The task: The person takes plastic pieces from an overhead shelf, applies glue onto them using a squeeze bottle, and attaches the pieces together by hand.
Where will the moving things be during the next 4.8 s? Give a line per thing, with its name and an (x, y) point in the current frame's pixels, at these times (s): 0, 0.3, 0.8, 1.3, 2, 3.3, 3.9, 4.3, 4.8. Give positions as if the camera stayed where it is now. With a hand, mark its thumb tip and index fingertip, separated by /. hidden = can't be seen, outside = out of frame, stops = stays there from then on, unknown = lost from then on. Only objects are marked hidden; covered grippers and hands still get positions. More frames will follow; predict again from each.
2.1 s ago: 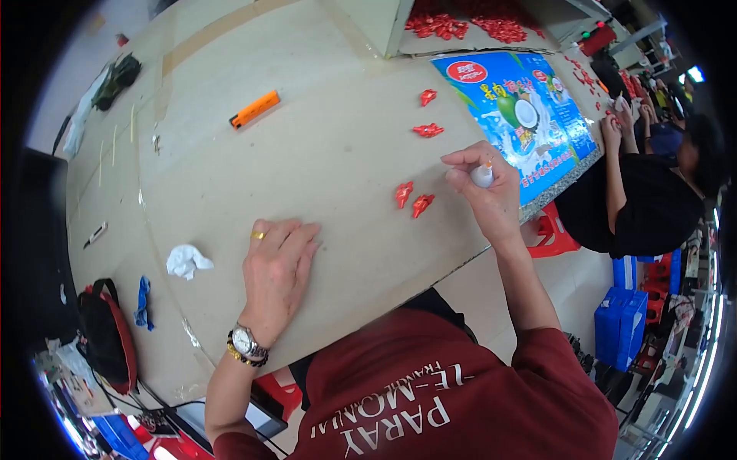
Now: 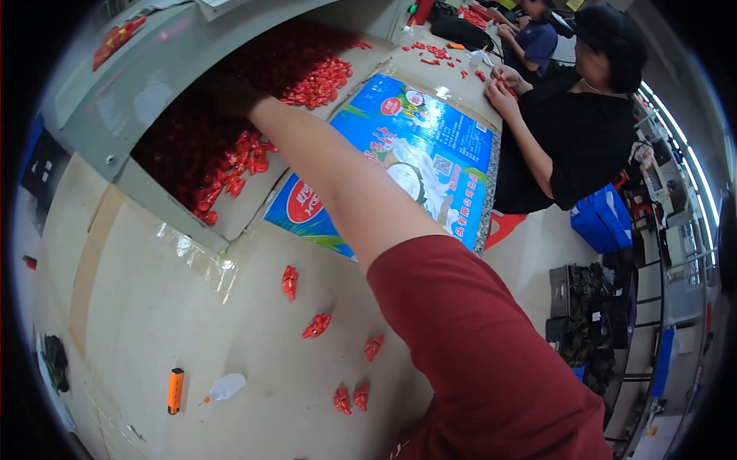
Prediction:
small white glue squeeze bottle: (227, 388) (227, 388) (227, 388) (227, 388) (227, 388) (223, 363) outside outside outside
handful of red plastic pieces: hidden hidden hidden (264, 104) (277, 447) (289, 437) stops
right hand: (211, 99)/(201, 83) (220, 96)/(209, 83) (224, 94)/(222, 93) (246, 84)/(239, 81) (287, 448)/(271, 449) (233, 366)/(211, 342) (356, 452)/(328, 456) outside outside

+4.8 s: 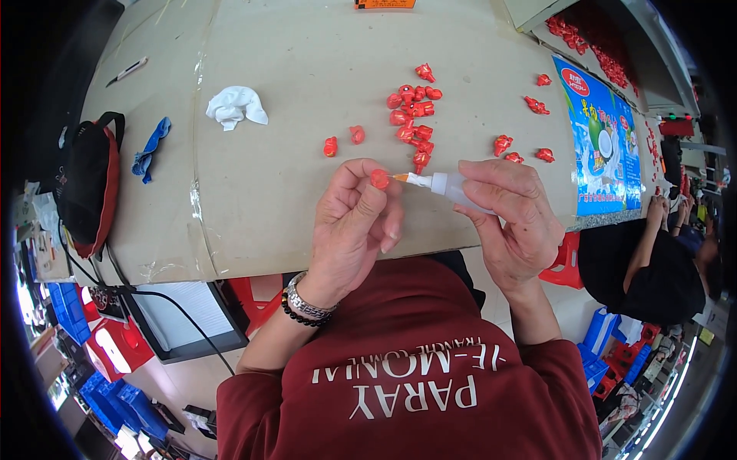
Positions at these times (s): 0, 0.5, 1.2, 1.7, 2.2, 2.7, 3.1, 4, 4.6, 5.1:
small white glue squeeze bottle: (459, 190) (454, 187) (459, 189) (456, 188) (465, 189) (462, 188) (463, 189) (449, 189) stops
left hand: (373, 182)/(383, 173) (376, 183)/(385, 175) (381, 182)/(387, 175) (381, 182)/(389, 176) (380, 181)/(379, 170) (381, 185)/(372, 169) (372, 174)/(361, 160) (372, 176)/(380, 168) (363, 172)/(383, 163) (362, 174)/(385, 172)
right hand: (467, 199)/(472, 184) (464, 197)/(468, 182) (463, 200)/(474, 189) (464, 199)/(473, 188) (467, 203)/(485, 194) (463, 200)/(481, 190) (471, 200)/(482, 191) (466, 203)/(470, 190) (468, 206)/(472, 190) (464, 209)/(466, 193)

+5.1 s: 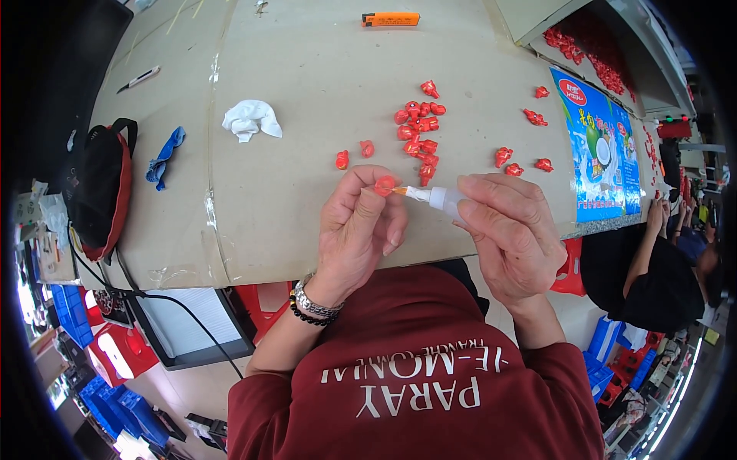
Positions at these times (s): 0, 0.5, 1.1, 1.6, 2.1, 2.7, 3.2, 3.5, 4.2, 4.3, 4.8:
small white glue squeeze bottle: (450, 201) (450, 200) (455, 197) (450, 202) (448, 202) (463, 157) (430, 132) (381, 146) (425, 159) (444, 157) (458, 207)
small round red plastic piece: (386, 185) (386, 186) (386, 186) (385, 188) (385, 191) (301, 175) (310, 178) (319, 181) (336, 189) (345, 190) (386, 180)
small red molded plastic piece: (367, 148) (367, 148) (367, 148) (367, 148) (367, 148) (367, 148) (367, 148) (373, 152) (389, 164) (393, 167) (395, 180)
left hand: (373, 185)/(394, 184) (372, 184)/(394, 180) (374, 186)/(393, 183) (370, 185)/(394, 184) (367, 186)/(395, 191) (292, 178)/(309, 167) (301, 180)/(312, 168) (313, 183)/(319, 171) (329, 196)/(332, 180) (336, 195)/(341, 180) (380, 182)/(384, 169)
right hand: (468, 217)/(469, 202) (468, 216)/(469, 200) (471, 215)/(474, 198) (469, 218)/(469, 202) (468, 217)/(469, 204) (439, 182)/(439, 141) (399, 142)/(397, 130) (376, 152)/(369, 135) (406, 166)/(410, 156) (404, 171)/(409, 164) (407, 192)/(414, 177)

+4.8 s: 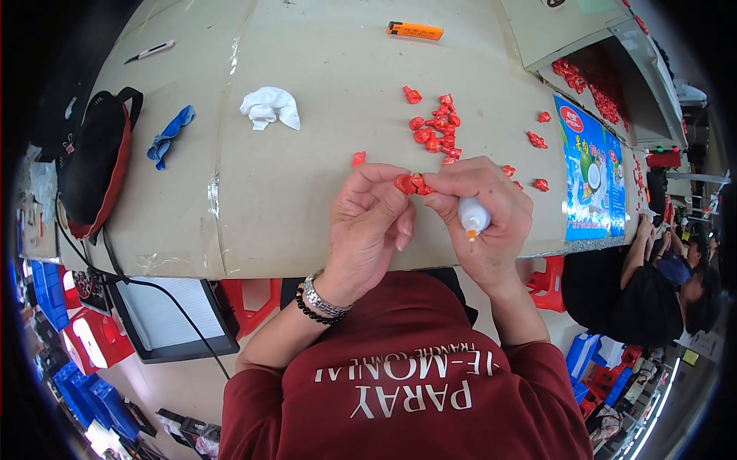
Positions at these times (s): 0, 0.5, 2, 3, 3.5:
small white glue squeeze bottle: (473, 215) (469, 219) (474, 205) (470, 205) (476, 176)
small round red plastic piece: (404, 184) (411, 183) (422, 187) stops
left hand: (399, 186)/(403, 173) (405, 188)/(410, 173) (416, 195)/(418, 185) (417, 193)/(420, 189) (418, 188)/(417, 188)
right hand: (426, 197)/(436, 184) (435, 193)/(441, 180) (434, 197)/(442, 188) (433, 198)/(443, 191) (436, 185)/(436, 178)

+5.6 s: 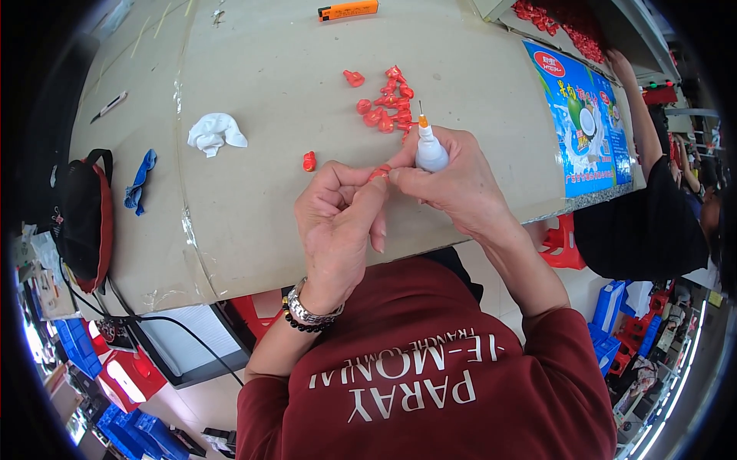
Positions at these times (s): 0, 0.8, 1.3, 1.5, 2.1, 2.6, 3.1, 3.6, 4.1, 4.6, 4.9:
small white glue squeeze bottle: (431, 151) (444, 171) (440, 158) (438, 168) (440, 163) (435, 168) (432, 176) (433, 176) (433, 175) (445, 168) (464, 172)
small round red plastic piece: (377, 175) (379, 181) (366, 178) (371, 181) (383, 185) (381, 191) (381, 195) (384, 196) (385, 196) (398, 189) (416, 199)
small red molded plastic piece: (385, 170) (388, 174) (379, 175) (384, 176) (392, 176) (387, 180) (386, 184) (388, 185) (388, 184) (404, 179) (422, 188)
left hand: (377, 181)/(374, 181) (382, 188)/(378, 185) (365, 186)/(367, 182) (367, 187)/(370, 186) (369, 184)/(378, 195) (361, 183)/(377, 204) (365, 186)/(377, 207) (368, 186)/(379, 209) (370, 188)/(379, 209) (380, 177)/(387, 201) (398, 182)/(402, 204)
right hand: (396, 175)/(398, 169) (404, 181)/(406, 177) (394, 178)/(391, 159) (392, 183)/(387, 164) (388, 180)/(393, 167) (385, 184)/(395, 176) (386, 190)/(395, 184) (386, 191)/(397, 184) (386, 191)/(394, 184) (396, 182)/(411, 177) (416, 184)/(429, 178)

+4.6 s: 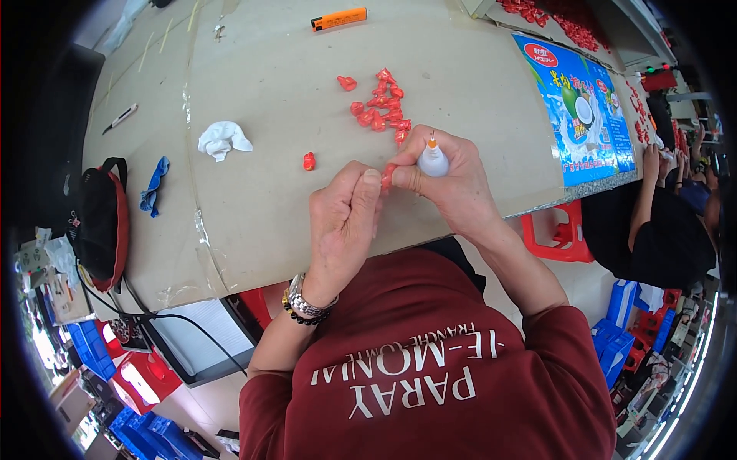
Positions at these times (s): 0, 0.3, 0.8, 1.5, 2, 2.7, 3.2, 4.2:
small white glue squeeze bottle: (433, 160) (451, 162) (525, 197) (508, 216) (517, 238) (524, 160) (556, 119) (474, 156)
small round red plastic piece: (386, 181) (402, 187) (480, 209) (460, 238) (467, 258) (467, 162) (519, 116) (518, 123)
small red molded plastic piece: (390, 170) (406, 176) (483, 196) (467, 227) (474, 248) (479, 162) (528, 115) (525, 121)
left hand: (371, 171)/(381, 194) (388, 175)/(395, 196) (461, 203)/(453, 220) (443, 227)/(440, 243) (453, 252)/(447, 262) (398, 219)/(378, 202) (318, 170)/(299, 145) (393, 185)/(380, 176)
right hand: (388, 175)/(401, 170) (406, 176)/(418, 170) (479, 199)/(492, 195) (463, 222)/(477, 221) (466, 242)/(477, 240) (488, 159)/(495, 160) (536, 117)/(534, 111) (461, 168)/(464, 134)

